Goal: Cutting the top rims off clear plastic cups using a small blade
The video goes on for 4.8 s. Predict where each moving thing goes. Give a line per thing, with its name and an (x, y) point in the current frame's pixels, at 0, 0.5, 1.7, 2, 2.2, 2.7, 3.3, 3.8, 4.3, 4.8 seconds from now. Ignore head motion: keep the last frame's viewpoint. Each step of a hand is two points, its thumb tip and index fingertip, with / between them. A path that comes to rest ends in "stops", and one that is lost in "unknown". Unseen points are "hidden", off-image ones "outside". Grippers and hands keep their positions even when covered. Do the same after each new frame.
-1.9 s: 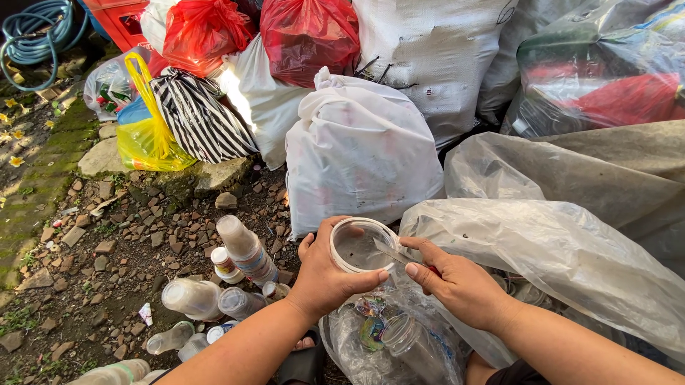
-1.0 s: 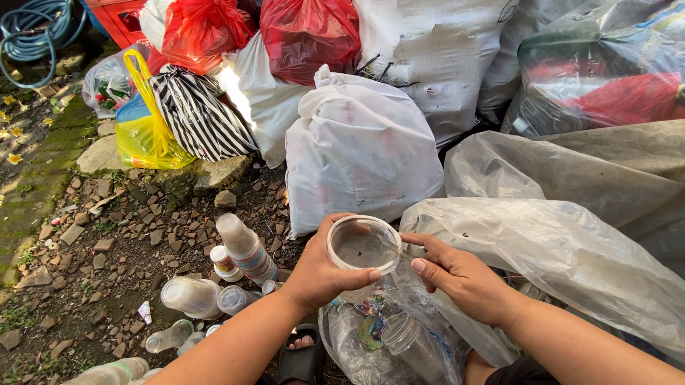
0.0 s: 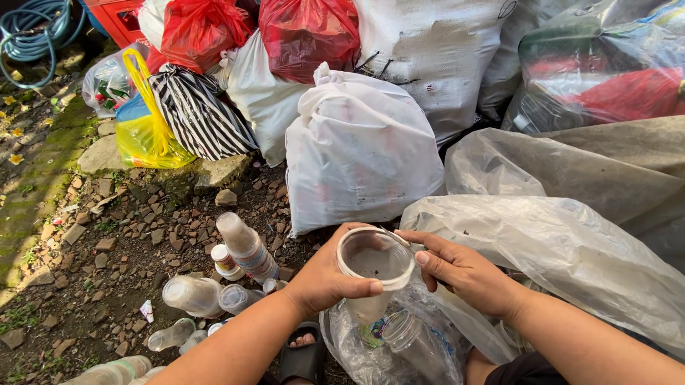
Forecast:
clear plastic cup: (374, 267) (368, 269) (372, 283) (378, 275) (369, 267) (366, 260) (365, 266) (369, 272) (375, 281) (379, 271)
red-handled utility knife: (436, 274) (440, 277) (433, 268) (448, 279) (448, 279) (437, 284) (440, 284) (427, 271) (436, 256) hidden
left hand: (374, 288)/(375, 235) (366, 289)/(372, 237) (364, 281)/(380, 242) (373, 312)/(382, 248) (371, 310)/(371, 237) (365, 293)/(366, 227) (359, 286)/(369, 228) (358, 282)/(370, 229) (363, 306)/(379, 241) (382, 310)/(371, 243)
right hand: (421, 256)/(397, 241) (419, 261)/(394, 242) (420, 255)/(393, 238) (427, 251)/(407, 238) (427, 256)/(408, 239) (418, 262)/(394, 244) (423, 251)/(393, 236) (418, 256)/(395, 236) (426, 244)/(405, 228) (403, 268)/(385, 237)

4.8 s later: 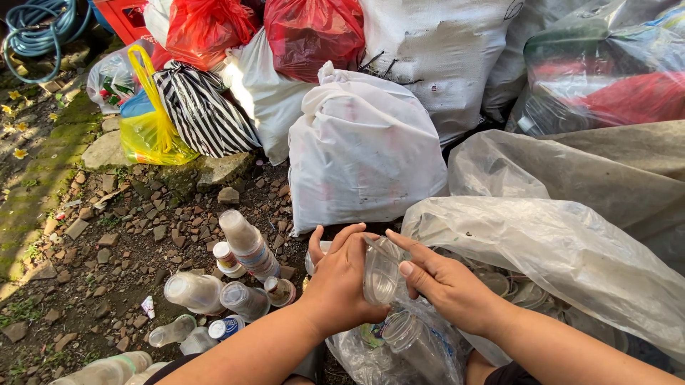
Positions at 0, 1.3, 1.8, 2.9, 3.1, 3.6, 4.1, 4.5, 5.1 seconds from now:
clear plastic cup: (382, 271) (348, 248) (342, 239) (344, 241) (345, 241) (373, 247) (374, 254) (378, 265) (383, 268)
red-handled utility knife: hidden (427, 280) (435, 284) (433, 280) (433, 277) (445, 273) (424, 285) (414, 268) (417, 273)
left hand: (384, 310)/(375, 242) (380, 273)/(391, 252) (373, 280)/(383, 245) (380, 287)/(383, 246) (377, 281)/(379, 243) (380, 287)/(358, 217) (378, 280)/(356, 216) (374, 284)/(367, 225) (383, 293)/(373, 232)
right hand: (406, 268)/(389, 237) (414, 253)/(396, 239) (419, 255)/(399, 236) (418, 250)/(397, 238) (423, 246)/(404, 233) (432, 243)/(407, 232) (410, 264)/(391, 237) stops

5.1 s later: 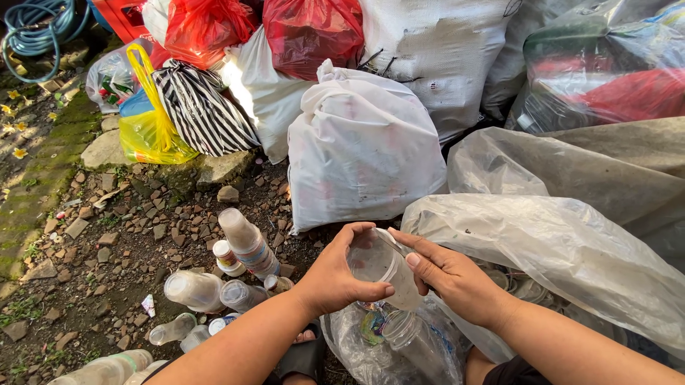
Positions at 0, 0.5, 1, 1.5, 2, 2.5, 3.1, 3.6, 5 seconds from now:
clear plastic cup: (384, 266) (388, 271) (390, 282) (375, 258) (373, 250) (375, 257) stops
red-handled utility knife: (418, 272) (432, 285) (431, 284) (439, 281) (422, 292) (414, 272) (421, 256) (422, 284) (418, 288)
left hand: (385, 292)/(375, 230) (392, 301)/(382, 235) (391, 314)/(389, 244) (379, 292)/(364, 227) (385, 285)/(354, 220) (393, 290)/(355, 228) (380, 291)/(369, 227) (375, 290)/(364, 220) (386, 288)/(363, 225)
right hand: (414, 260)/(392, 238) (414, 254)/(389, 243) (415, 254)/(391, 252) (423, 247)/(399, 236) (407, 262)/(384, 237) (408, 263)/(389, 243) (417, 252)/(401, 234) (408, 257)/(388, 234) (404, 257)/(386, 235)

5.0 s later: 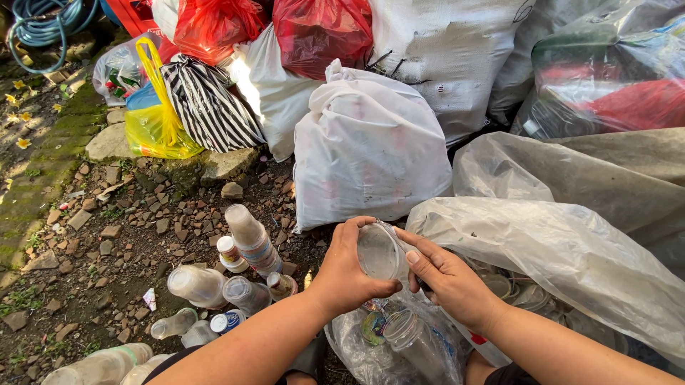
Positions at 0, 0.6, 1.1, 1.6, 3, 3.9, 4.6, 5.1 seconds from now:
red-handled utility knife: (424, 286) (419, 262) (431, 283) (421, 286) (416, 263) (422, 283) (423, 288) (414, 278)
left hand: (392, 285)/(371, 221) (387, 286)/(375, 221) (387, 276)/(369, 216) (400, 279)/(361, 220) (393, 290)/(373, 221) (395, 276)/(362, 220) (400, 278)/(354, 221) (401, 279)/(355, 225)

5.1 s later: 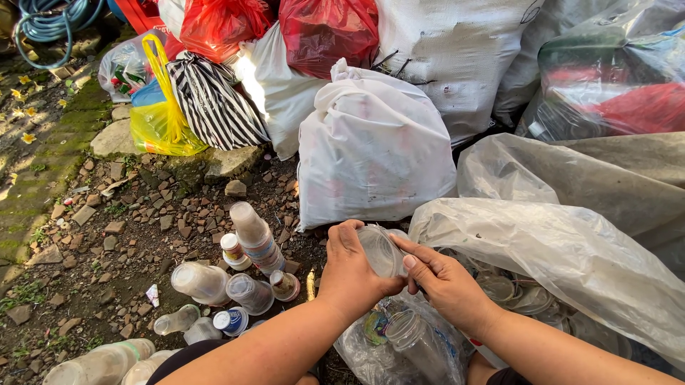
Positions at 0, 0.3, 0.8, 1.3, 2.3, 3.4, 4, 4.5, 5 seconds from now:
red-handled utility knife: (416, 279) (414, 276) (428, 279) (414, 276) (420, 279) (418, 281) (437, 280) (423, 286) (425, 285)
left hand: (403, 280)/(357, 226) (403, 280)/(359, 228) (392, 285)/(373, 220) (400, 275)/(368, 224) (404, 282)/(370, 221) (400, 279)/(367, 218) (392, 285)/(376, 220) stops
right hand: (408, 261)/(389, 241) (409, 262)/(390, 242) (414, 254)/(392, 239) (407, 261)/(390, 240) (410, 256)/(392, 237) (409, 256)/(392, 238) (421, 247)/(400, 232) (411, 255)/(392, 235) (415, 253)/(396, 235)

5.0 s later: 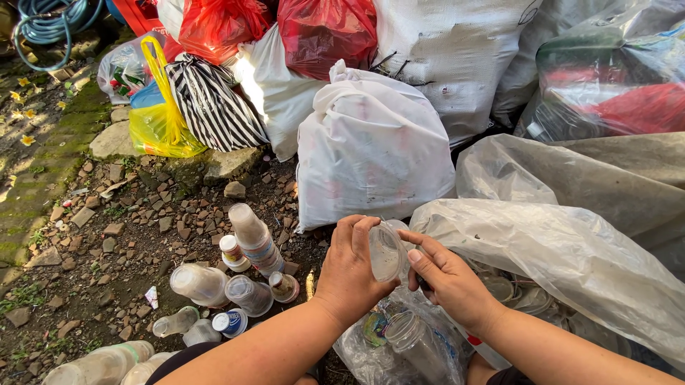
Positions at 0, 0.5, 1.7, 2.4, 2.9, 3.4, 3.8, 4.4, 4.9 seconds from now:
clear plastic cup: (390, 250) (389, 252) (389, 254) (389, 253) (385, 253) (386, 251) (388, 252) (387, 252) (393, 264)
red-handled utility knife: (425, 286) (420, 282) (423, 284) (420, 257) (417, 262) (426, 281) (421, 270) (415, 258) (433, 257)
left hand: (392, 281)/(375, 220) (391, 279)/(374, 220) (400, 283)/(379, 222) (400, 288)/(377, 222) (399, 281)/(377, 221) (394, 282)/(372, 216) (410, 278)/(374, 220) (403, 282)/(374, 221) (378, 283)/(380, 223)

